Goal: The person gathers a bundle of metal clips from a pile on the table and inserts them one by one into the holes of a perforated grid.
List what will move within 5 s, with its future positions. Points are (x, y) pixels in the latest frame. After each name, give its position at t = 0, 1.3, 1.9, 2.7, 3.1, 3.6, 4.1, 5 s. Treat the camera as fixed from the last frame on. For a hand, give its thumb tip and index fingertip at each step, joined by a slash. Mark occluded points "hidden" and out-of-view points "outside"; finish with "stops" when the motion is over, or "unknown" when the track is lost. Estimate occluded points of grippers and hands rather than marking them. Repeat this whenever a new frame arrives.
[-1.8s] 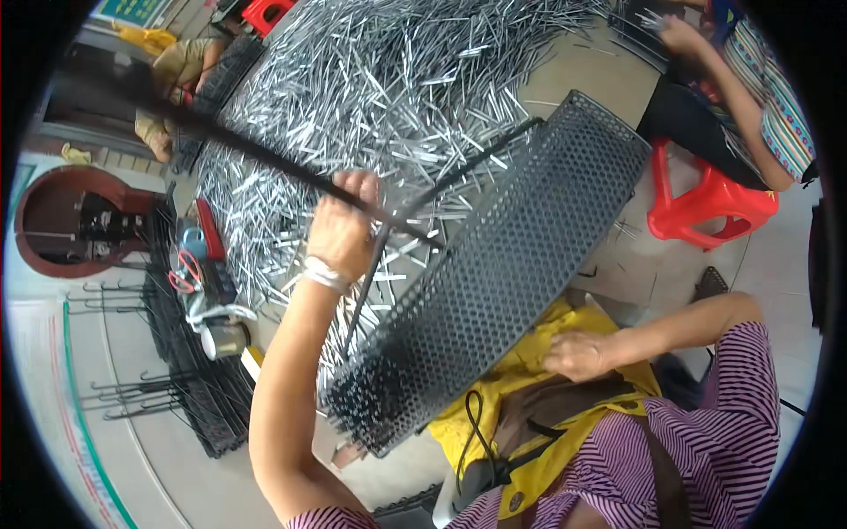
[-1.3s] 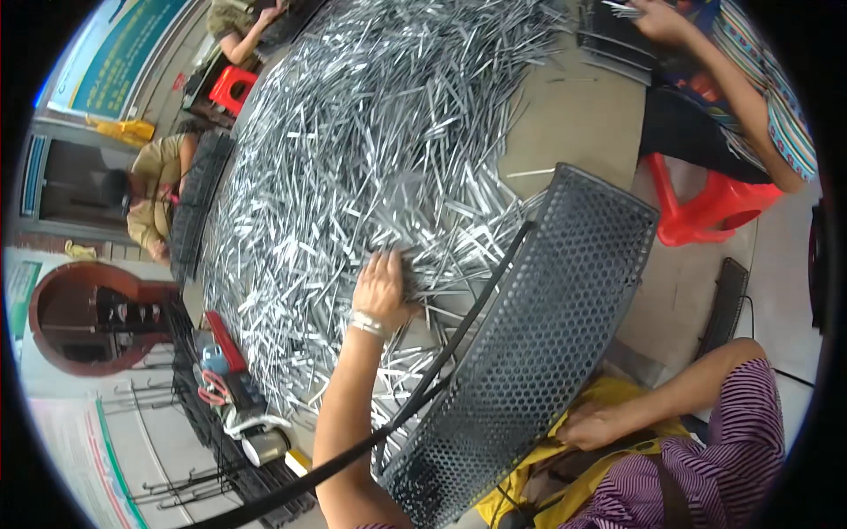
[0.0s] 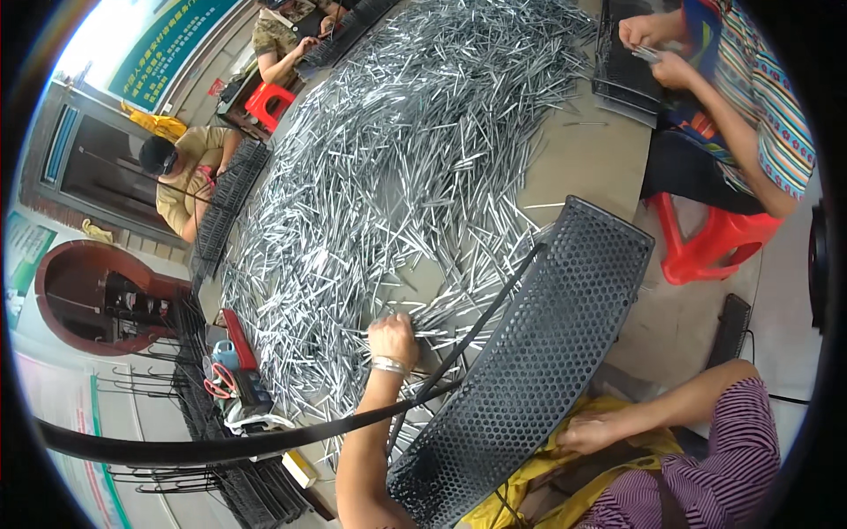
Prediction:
bundle of metal clips: (401, 317) (340, 331) (339, 330) (262, 414) outside outside outside (515, 503)
left hand: (405, 331)/(404, 326) (315, 313)/(322, 314) (314, 309)/(315, 306) (231, 401)/(231, 404) outside/(438, 521) outside/(569, 510) outside/(560, 513) (534, 504)/(519, 472)
right hand: (564, 450)/(571, 446) (390, 346)/(391, 335) (386, 333)/(368, 313) (443, 344)/(436, 325) (427, 516)/(415, 482) (504, 525)/(518, 525) (530, 521)/(526, 513) (496, 431)/(491, 430)

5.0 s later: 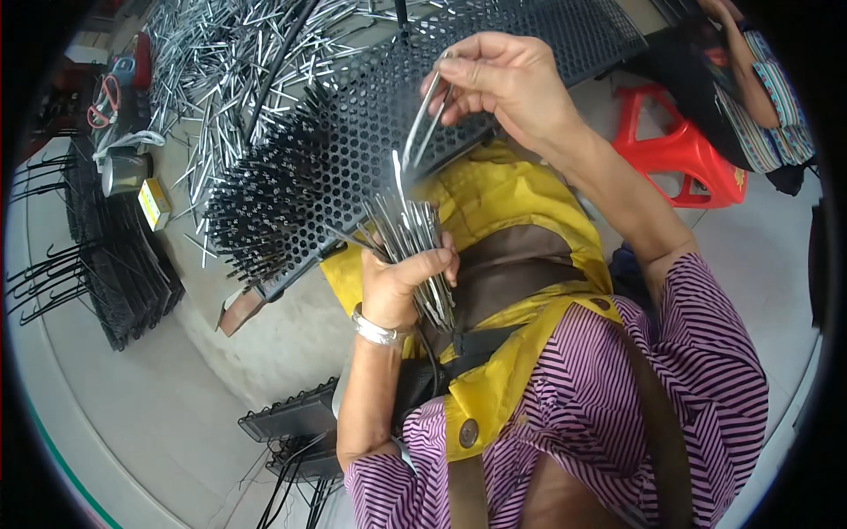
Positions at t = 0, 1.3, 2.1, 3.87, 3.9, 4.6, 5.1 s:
bundle of metal clips: (416, 254) (414, 258) (430, 269) (421, 264) (421, 265) (420, 262) (453, 267)
small bunch of metal clips: hidden hidden hidden (352, 248) (351, 249) (354, 249) (400, 233)
left hand: (448, 258)/(430, 205) (448, 266)/(430, 215) (463, 281)/(455, 221) (453, 271)/(440, 214) (452, 273)/(439, 215) (449, 271)/(439, 219) (484, 281)/(479, 228)
right hand: (445, 65)/(434, 67) (305, 68)/(319, 63) (403, 207)/(401, 205) (337, 68)/(317, 72) (336, 68)/(317, 73) (331, 81)/(350, 79) (393, 232)/(387, 228)

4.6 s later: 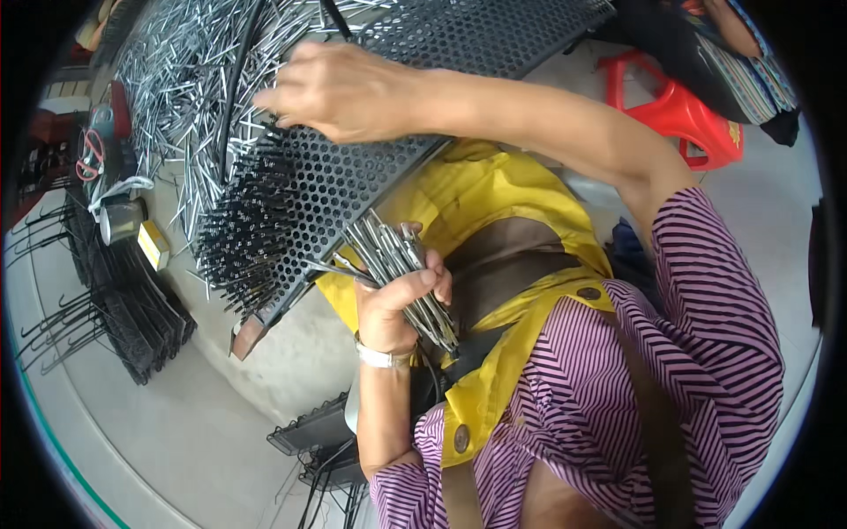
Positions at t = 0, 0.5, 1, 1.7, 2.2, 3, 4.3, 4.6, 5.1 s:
bundle of metal clips: (400, 274) (432, 275) (401, 271) (432, 303) (445, 300) (369, 272) (398, 268) (406, 268) (409, 267)
small bunch of metal clips: (333, 270) (373, 250) (309, 85) hidden hidden hidden hidden hidden hidden
small bunch of metal clips: hidden hidden hidden hidden hidden (367, 224) (336, 38) (309, 51) (304, 59)
left hand: (429, 281)/(415, 228) (465, 286)/(456, 232) (424, 270)/(413, 217) (461, 320)/(460, 275) (489, 332)/(479, 291) (400, 260)/(383, 231) (434, 265)/(422, 249) (445, 270)/(431, 251) (447, 270)/(433, 250)
right hand: (282, 112)/(300, 106) (363, 252)/(359, 247) (307, 53)/(298, 58) (255, 129)/(255, 130) (255, 134)/(254, 134) (377, 266)/(377, 248) (326, 20)/(331, 21) (286, 52)/(291, 43) (286, 70)/(291, 56)

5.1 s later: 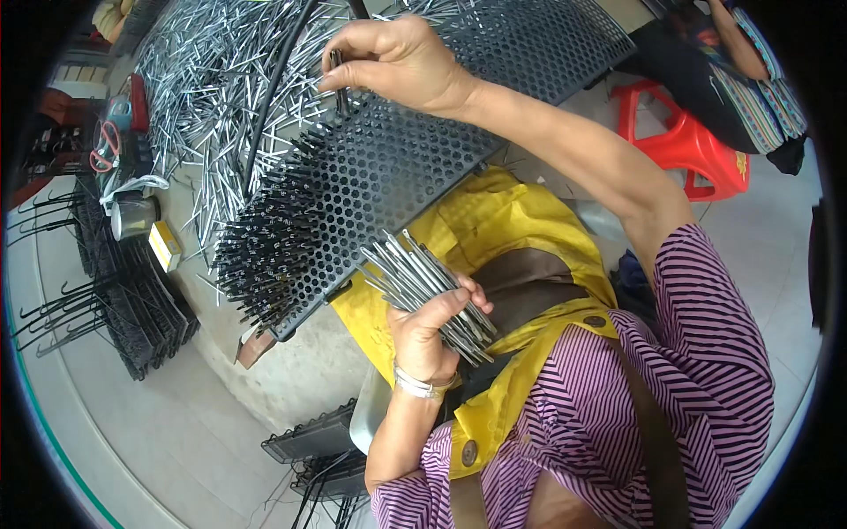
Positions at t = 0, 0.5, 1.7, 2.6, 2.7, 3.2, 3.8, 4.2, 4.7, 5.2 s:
small bunch of metal clips: (339, 82) (307, 101) hidden hidden hidden hidden hidden hidden hidden hidden
small bunch of metal clips: hidden hidden (442, 262) (465, 226) (428, 127) (330, 93) hidden hidden hidden hidden
right hand: (321, 92)/(326, 78) (311, 112)/(314, 103) (431, 269)/(441, 269) (448, 198)/(450, 203) (418, 100)/(416, 106) (317, 119)/(319, 108) (303, 109)/(300, 102) (349, 180)/(380, 160) (443, 254)/(454, 253) (455, 265)/(453, 258)

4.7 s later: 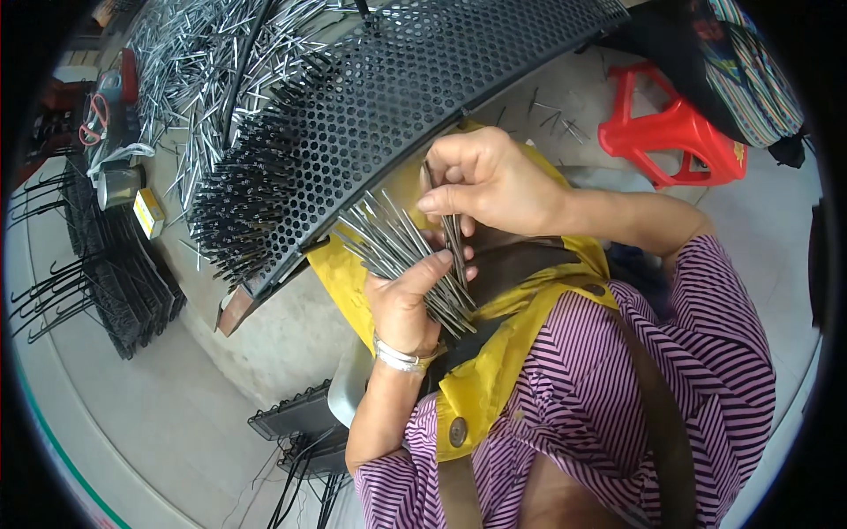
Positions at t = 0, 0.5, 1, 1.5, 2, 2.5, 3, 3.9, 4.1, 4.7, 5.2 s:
bundle of metal clips: (408, 261) (401, 261) (398, 258) (399, 259) (399, 264) (345, 249) (372, 270) (376, 277) (377, 278) (378, 270) (375, 269)
small bunch of metal clips: (443, 218) (450, 227) (450, 226) (379, 58) (360, 32) (379, 171) (351, 26) (285, 58) (292, 50) (263, 70) (276, 61)
left hand: (447, 254)/(434, 233) (442, 252)/(429, 229) (438, 242)/(420, 226) (434, 249)/(430, 240) (434, 253)/(424, 244) (395, 228)/(369, 222) (416, 263)/(403, 255) unknown
right hand: (422, 201)/(434, 201) (435, 214)/(433, 208) (434, 224)/(440, 221) (383, 18)/(386, 25) (356, 4)/(360, 11) (349, 161)/(359, 157) (336, 3)/(344, 10) (279, 83)/(289, 70) (291, 71)/(306, 60) (282, 69)/(273, 72) (287, 67)/(280, 65)

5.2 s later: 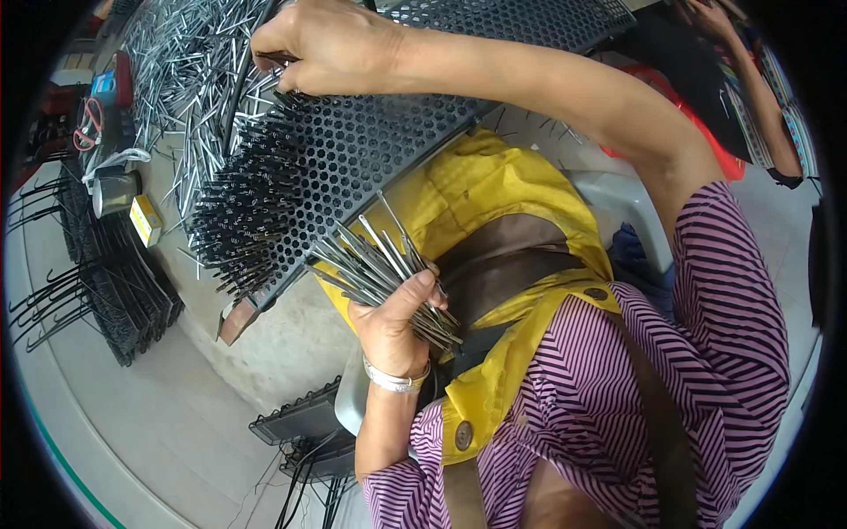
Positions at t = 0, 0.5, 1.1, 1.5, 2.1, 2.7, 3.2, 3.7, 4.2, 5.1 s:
bundle of metal clips: (385, 280) (387, 279) (386, 260) (383, 263) (379, 271) (385, 270) (383, 273) (388, 275) (398, 274) (391, 278)
small bunch of metal clips: (281, 63) (281, 62) (312, 19) hidden hidden hidden hidden hidden hidden hidden
metal clip: (397, 225) (398, 223) (395, 201) (396, 211) (394, 232) (280, 63) hidden hidden hidden hidden
metal clip: hidden hidden hidden hidden hidden (396, 236) (402, 239) (408, 235) (397, 131) hidden
left hand: (428, 275)/(415, 261) (431, 274)/(417, 258) (431, 255)/(418, 237) (427, 257)/(417, 240) (413, 272)/(403, 244) (411, 259)/(403, 240) (418, 264)/(402, 239) (416, 258)/(397, 240) (413, 257)/(403, 248) (422, 267)/(409, 250)
right hand: (293, 69)/(285, 68) (302, 59)/(289, 59) (294, 47)/(310, 15) (294, 60)/(318, 39) (359, 195)/(359, 188) (281, 75)/(302, 69) (291, 115)/(300, 114) (376, 218)/(378, 210) (378, 95)/(374, 95) (271, 119)/(278, 118)

